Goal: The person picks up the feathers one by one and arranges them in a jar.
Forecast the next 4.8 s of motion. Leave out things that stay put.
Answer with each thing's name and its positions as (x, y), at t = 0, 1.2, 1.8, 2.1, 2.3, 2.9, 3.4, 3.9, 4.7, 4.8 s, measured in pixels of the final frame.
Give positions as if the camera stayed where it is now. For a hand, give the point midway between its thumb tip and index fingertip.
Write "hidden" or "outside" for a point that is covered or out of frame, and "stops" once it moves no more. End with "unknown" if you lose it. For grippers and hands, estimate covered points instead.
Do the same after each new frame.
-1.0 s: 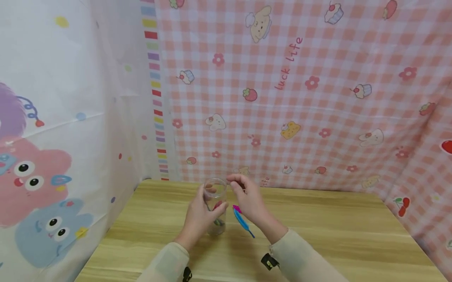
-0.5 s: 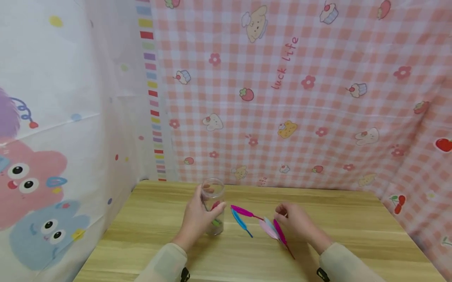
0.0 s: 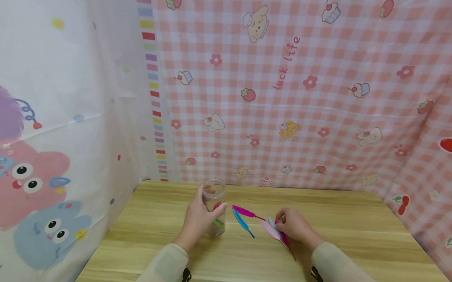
magenta feather: (285, 238) (252, 180) (235, 187) hidden hidden hidden hidden hidden hidden hidden
light pink feather: (272, 231) (272, 231) (272, 231) (272, 231) (272, 231) (272, 231) (269, 225) (271, 206) (237, 181) (228, 184)
right hand: (273, 219) (262, 179) (240, 185) (242, 188) (249, 191) (268, 224) (267, 225) (266, 207) (234, 183) (229, 184)

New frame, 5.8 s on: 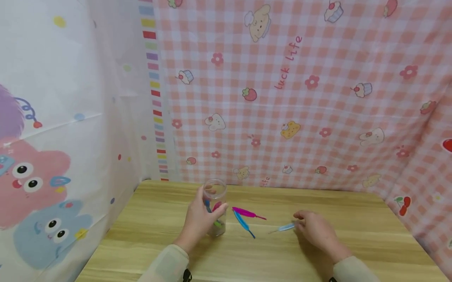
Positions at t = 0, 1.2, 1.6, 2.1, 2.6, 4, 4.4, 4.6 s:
pale blue feather: (286, 228) (267, 186) (226, 191) hidden hidden hidden hidden hidden
magenta feather: (246, 213) (246, 213) (246, 213) (246, 213) (243, 211) (217, 187) hidden hidden
right hand: (289, 218) (273, 186) (237, 174) (255, 200) (245, 208) (228, 175) (241, 199) (242, 208)

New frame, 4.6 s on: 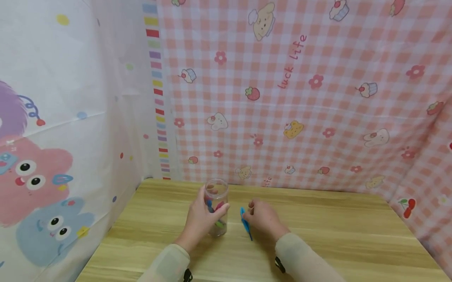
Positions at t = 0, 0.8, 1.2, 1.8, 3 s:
bright blue feather: (246, 223) (247, 225) (260, 237) (274, 254) hidden
right hand: (243, 208) (242, 216) (255, 227) (266, 231) unknown

